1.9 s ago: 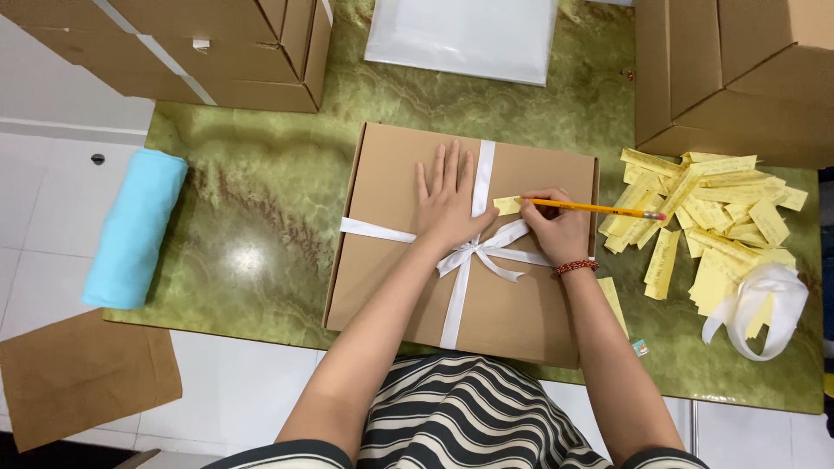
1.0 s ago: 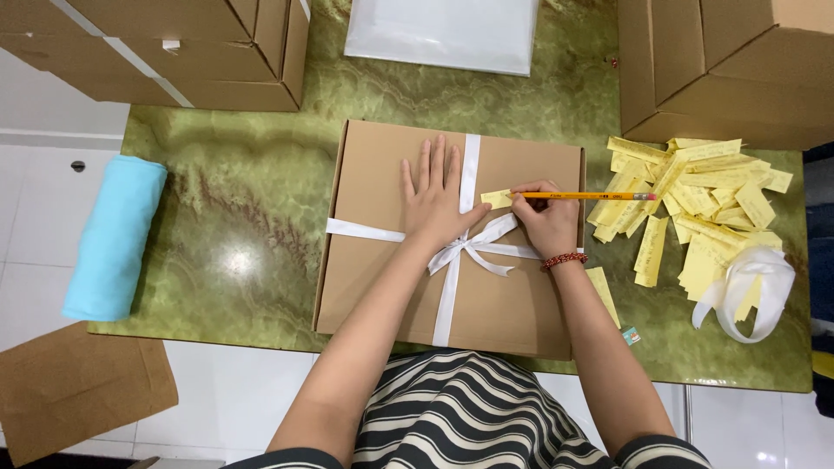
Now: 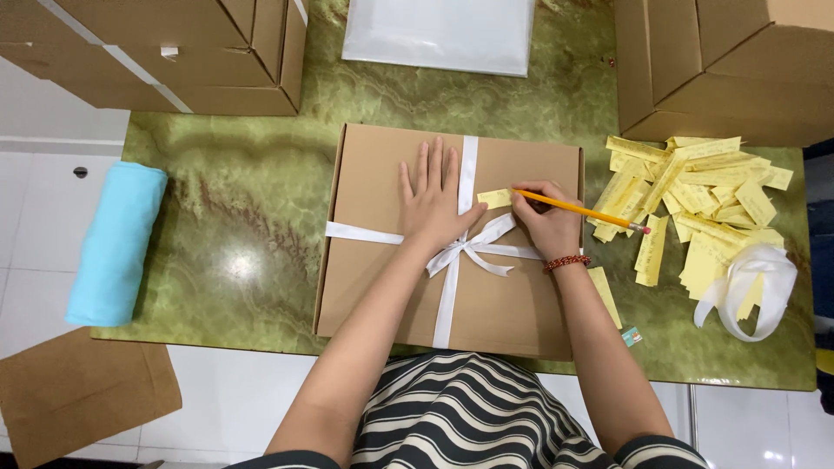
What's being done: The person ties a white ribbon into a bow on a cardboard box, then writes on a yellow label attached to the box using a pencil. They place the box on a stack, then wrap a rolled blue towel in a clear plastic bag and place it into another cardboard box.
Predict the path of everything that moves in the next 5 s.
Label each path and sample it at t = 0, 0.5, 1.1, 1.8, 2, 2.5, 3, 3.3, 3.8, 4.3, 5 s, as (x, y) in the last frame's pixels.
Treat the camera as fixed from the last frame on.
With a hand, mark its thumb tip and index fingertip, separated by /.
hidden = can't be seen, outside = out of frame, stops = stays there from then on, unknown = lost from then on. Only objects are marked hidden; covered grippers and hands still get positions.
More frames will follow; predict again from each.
yellow pencil: (582, 211) (578, 205) (581, 204) (584, 202) (583, 203) (585, 202) (591, 204) (591, 206) (596, 205) stops
left hand: (486, 206)/(452, 151) (485, 205)/(453, 150) (485, 206)/(454, 151) (487, 214)/(512, 202) stops
right hand: (513, 195)/(513, 187) (510, 198)/(509, 191) (514, 198)/(512, 191) (518, 197)/(517, 191) (519, 196)/(518, 191) (521, 194)/(519, 187) (524, 195)/(523, 187) (525, 196)/(523, 188) (529, 196)/(527, 189) (531, 194)/(529, 188) (535, 194)/(535, 188)

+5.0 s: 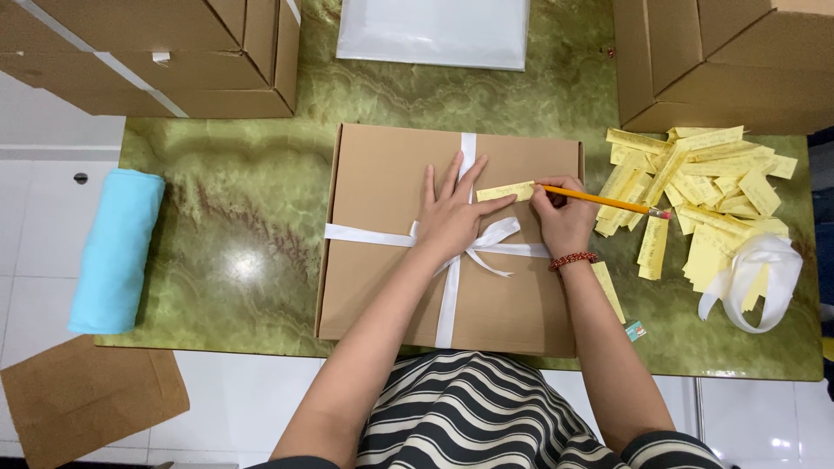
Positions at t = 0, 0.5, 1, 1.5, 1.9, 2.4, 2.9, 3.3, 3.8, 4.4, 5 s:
yellow pencil: (603, 201) (607, 199) (612, 199) (617, 216) (602, 205) (593, 191) (559, 187) (560, 188) (566, 189) (600, 185) (578, 191)
left hand: (482, 210)/(515, 200) (477, 211)/(513, 199) (478, 211)/(513, 200) (480, 208)/(513, 196) (466, 216)/(489, 208) (467, 219)/(483, 210) (461, 219)/(479, 214) (459, 217)/(478, 214) (459, 217)/(478, 214) (461, 218)/(479, 212) (471, 226)/(489, 207)
right hand: (536, 190)/(536, 184) (540, 189)/(540, 182) (544, 187)/(544, 183) (557, 174)/(558, 167) (531, 180)/(533, 174) (522, 177)/(522, 171) (490, 202)/(487, 196) (492, 202)/(489, 197) (497, 201)/(493, 196) (525, 185)/(524, 180) (502, 196)/(502, 188)

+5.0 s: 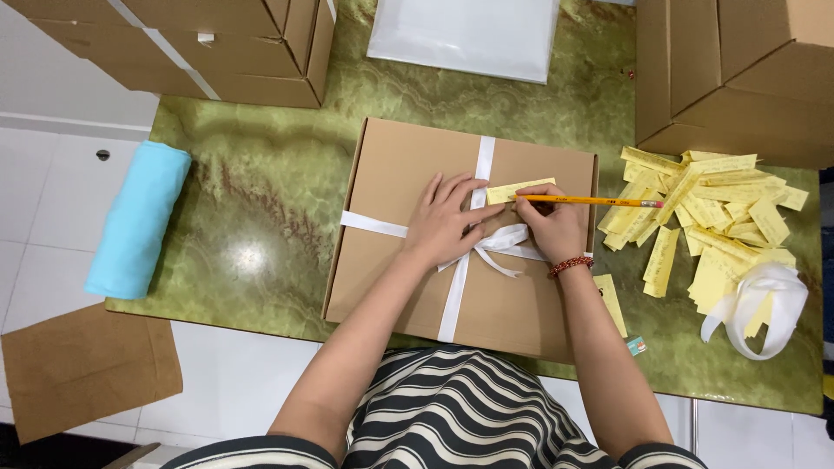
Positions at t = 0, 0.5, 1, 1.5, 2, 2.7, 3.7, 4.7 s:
yellow pencil: (589, 201) (582, 200) (584, 201) (589, 200) (590, 202) (595, 202) (593, 206) (606, 202)
left hand: (482, 226)/(501, 209) (484, 225)/(500, 209) (483, 225)/(501, 208) (484, 224)/(501, 208) (485, 222)/(501, 208) (484, 222)/(500, 207) (483, 221)/(500, 207) (517, 221)/(524, 207)
right hand: (514, 200)/(515, 192) (513, 199)/(514, 192) (515, 200)/(515, 194) (520, 200)/(520, 194) (522, 198)/(521, 193) (525, 200)/(524, 195) (527, 196)/(527, 192) (537, 198)/(540, 192)

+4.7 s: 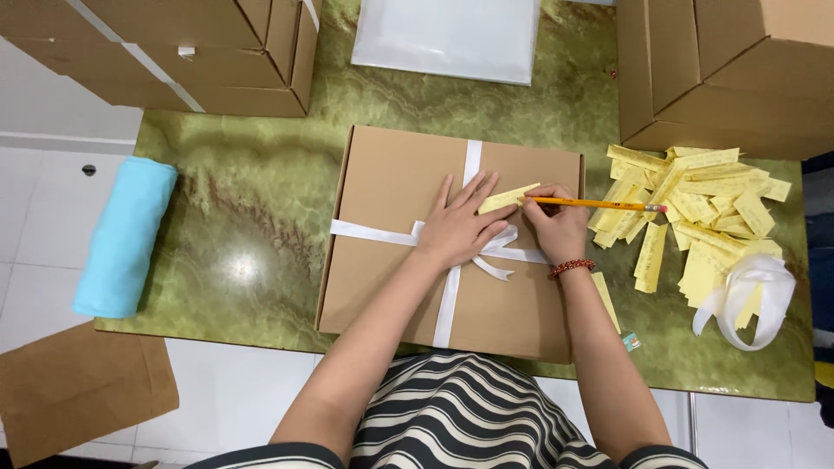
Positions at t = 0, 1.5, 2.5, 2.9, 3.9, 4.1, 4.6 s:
yellow pencil: (594, 203) (596, 208) (600, 208) (601, 210) (608, 210) (599, 210) (680, 242)
right hand: (526, 201)/(528, 195) (528, 201)/(528, 195) (530, 200)/(532, 193) (535, 201)/(536, 195) (542, 200)/(544, 195) (540, 198)/(541, 193) (624, 257)/(630, 275)

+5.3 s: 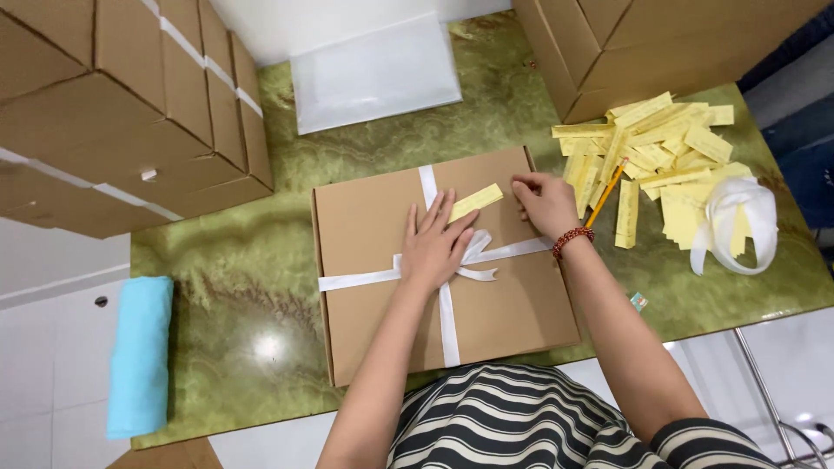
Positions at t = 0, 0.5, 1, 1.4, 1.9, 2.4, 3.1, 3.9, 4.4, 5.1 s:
yellow paper label: (474, 202) (471, 196) (480, 197) (456, 243) (450, 244) (446, 231) outside outside outside outside
cardboard box with white ribbon bow: (443, 264) (443, 264) (443, 264) (443, 264) (441, 262) (443, 260) outside outside outside outside
left hand: (472, 231)/(479, 214) (464, 223)/(469, 207) (440, 206)/(423, 188) (423, 203)/(414, 189) (315, 283)/(292, 284) (312, 319)/(331, 310) outside/(15, 177) outside outside outside
right hand: (514, 187)/(511, 179) (491, 189)/(499, 176) (500, 184)/(501, 174) (461, 229)/(459, 217) (544, 247)/(556, 234) (570, 264)/(557, 259) (683, 16)/outside outside outside outside

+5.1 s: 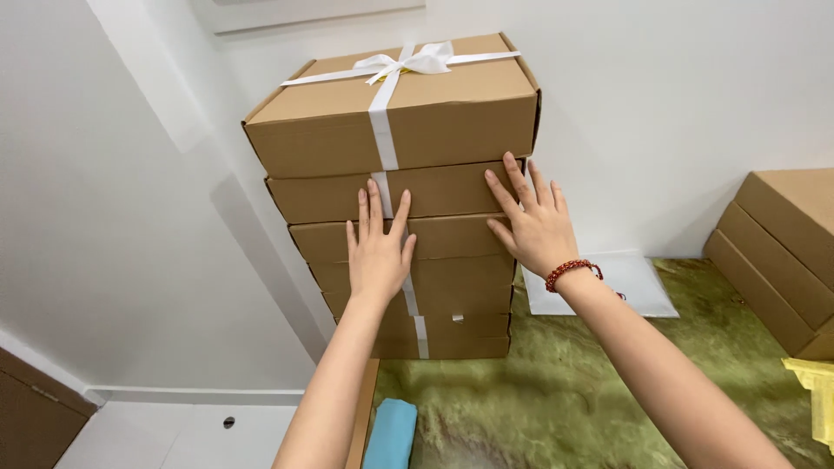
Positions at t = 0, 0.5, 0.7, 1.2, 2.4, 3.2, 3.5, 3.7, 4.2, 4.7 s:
clear plastic bag: (612, 284) (612, 284) (612, 284) (612, 284) (595, 289) (655, 330) (690, 418) (704, 431) (716, 387) (700, 395)
left hand: (412, 236)/(407, 194) (483, 257)/(454, 212) (518, 269)/(476, 235) (592, 411)/(550, 393) (659, 421)/(605, 381) (649, 407)/(604, 382) (598, 422)/(594, 419) (605, 426)/(593, 430) (631, 464)/outside outside
right hand: (491, 221)/(484, 175) (626, 247)/(620, 209) (730, 277)/(726, 246) (748, 389)/(741, 378) (634, 320)/(627, 308) (714, 379)/(709, 376) (766, 442)/(758, 447) (771, 432)/(763, 438) (795, 326)/(787, 311) outside

